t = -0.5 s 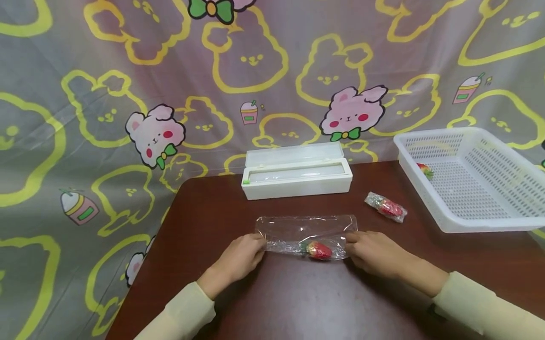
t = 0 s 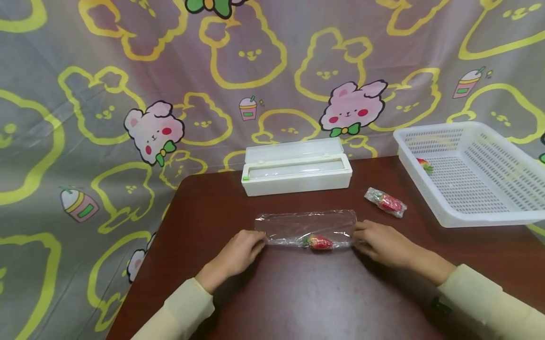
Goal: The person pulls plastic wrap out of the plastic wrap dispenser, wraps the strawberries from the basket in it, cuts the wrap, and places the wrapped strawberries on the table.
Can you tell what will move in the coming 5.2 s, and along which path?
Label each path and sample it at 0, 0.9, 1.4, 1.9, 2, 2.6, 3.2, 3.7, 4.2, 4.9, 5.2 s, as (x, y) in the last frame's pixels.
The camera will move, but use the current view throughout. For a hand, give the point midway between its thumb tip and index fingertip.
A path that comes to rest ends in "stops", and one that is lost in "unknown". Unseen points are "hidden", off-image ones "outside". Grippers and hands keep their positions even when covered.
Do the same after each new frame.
red strawberry with green leaves: (318, 243) (316, 228) (316, 227) (316, 228) (316, 227) (316, 219) stops
clear plastic wrap sheet: (306, 230) (308, 227) (308, 227) (309, 226) (310, 226) (311, 219) (310, 216) (308, 217) (308, 219) (308, 221) (302, 221)
left hand: (267, 244) (268, 229) (286, 239) (268, 238) (268, 236) (270, 218) (284, 220) (274, 218) (284, 226) (278, 233) (267, 232)
right hand: (354, 246) (348, 224) (339, 237) (354, 232) (354, 232) (351, 217) (335, 214) (343, 216) (334, 219) (342, 227) (336, 220)

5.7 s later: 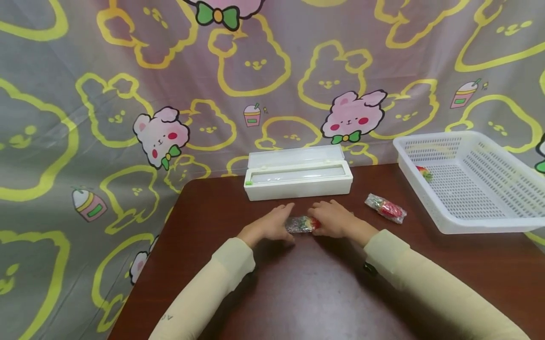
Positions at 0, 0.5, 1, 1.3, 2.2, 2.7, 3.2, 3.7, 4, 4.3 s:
red strawberry with green leaves: (309, 224) (310, 221) (313, 219) (311, 218) (309, 220) (299, 216) (303, 217) (309, 221) (311, 223) (304, 217)
clear plastic wrap sheet: (301, 224) (302, 221) (305, 219) (307, 218) (310, 220) (307, 217) (307, 217) (310, 221) (312, 223) (307, 216)
left hand: (294, 221) (304, 222) (305, 217) (308, 219) (307, 219) (301, 219) (303, 220) (308, 221) (311, 224) (304, 219)
right hand: (311, 227) (310, 224) (311, 222) (310, 221) (316, 225) (318, 219) (317, 215) (311, 220) (310, 218) (315, 213)

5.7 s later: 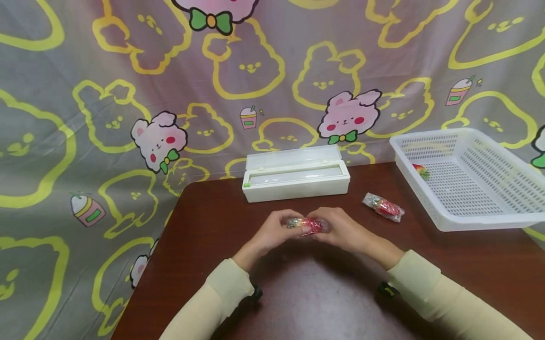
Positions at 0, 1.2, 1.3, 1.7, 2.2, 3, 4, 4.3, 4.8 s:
red strawberry with green leaves: (307, 225) (308, 228) (309, 229) (313, 230) (326, 222) (373, 216) (382, 213) (374, 215) (374, 215)
clear plastic wrap sheet: (308, 225) (310, 228) (310, 229) (314, 230) (327, 222) (371, 216) (381, 214) (373, 216) (373, 216)
left hand: (307, 225) (310, 231) (310, 231) (313, 232) (305, 224) (251, 191) (264, 190) (296, 185) (342, 183)
right hand: (308, 229) (312, 232) (313, 233) (317, 234) (333, 225) (379, 219) (392, 219) (395, 222) (377, 199)

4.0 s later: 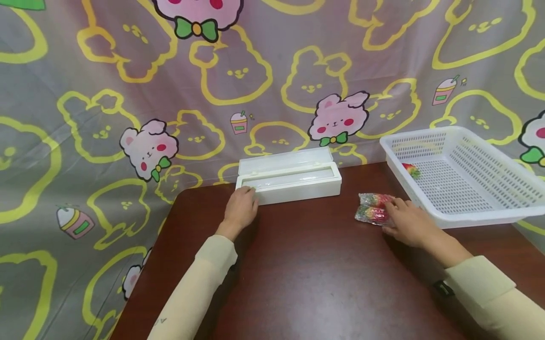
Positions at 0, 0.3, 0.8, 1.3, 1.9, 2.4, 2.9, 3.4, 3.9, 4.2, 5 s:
clear plastic wrap sheet: (372, 214) (360, 216) stops
left hand: (256, 194) (288, 188) (334, 184) (285, 184) (263, 185) (260, 185) (256, 183) (247, 185) (242, 183) (241, 184) (236, 185)
right hand: (384, 219) (386, 222) (367, 200) (307, 181) (312, 178) (317, 177) (319, 172) (326, 172) (330, 171) (329, 168) (330, 174)

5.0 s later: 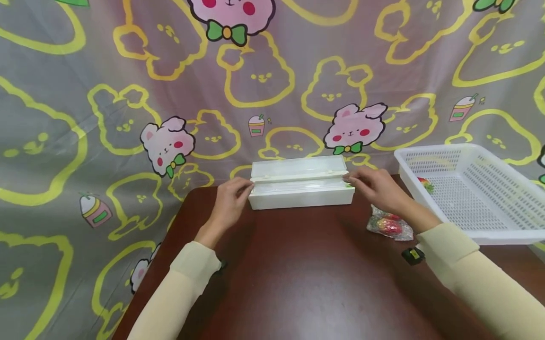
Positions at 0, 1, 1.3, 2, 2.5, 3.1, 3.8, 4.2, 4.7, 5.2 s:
clear plastic wrap sheet: (300, 183) (301, 194) (304, 208) (307, 243) (308, 246) (309, 246) (305, 240) stops
left hand: (254, 186) (243, 205) (243, 230) (255, 291) (258, 305) (256, 314) (298, 235) (285, 237) (291, 235) (297, 238)
right hand: (348, 182) (366, 206) (376, 228) (371, 287) (371, 295) (380, 308) (314, 234) (330, 232) (328, 230) (324, 233)

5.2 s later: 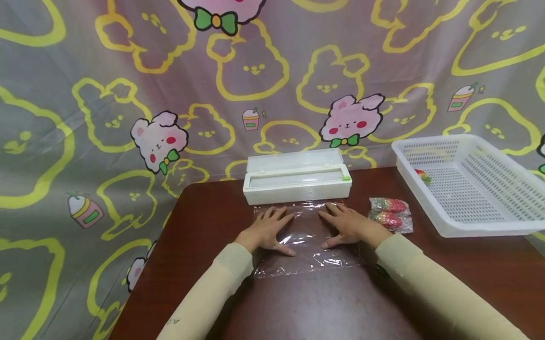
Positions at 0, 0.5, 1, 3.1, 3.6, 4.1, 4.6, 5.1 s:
red strawberry with green leaves: (423, 176) (423, 176) hidden (427, 153) (391, 155) (333, 209) (312, 232) (309, 245)
left hand: (293, 234) (291, 235) (291, 237) (292, 236) (291, 236) (298, 225) (307, 237) (305, 249)
right hand: (321, 228) (330, 230) (355, 184) (433, 160) (393, 166) (331, 214) (309, 236) (309, 249)

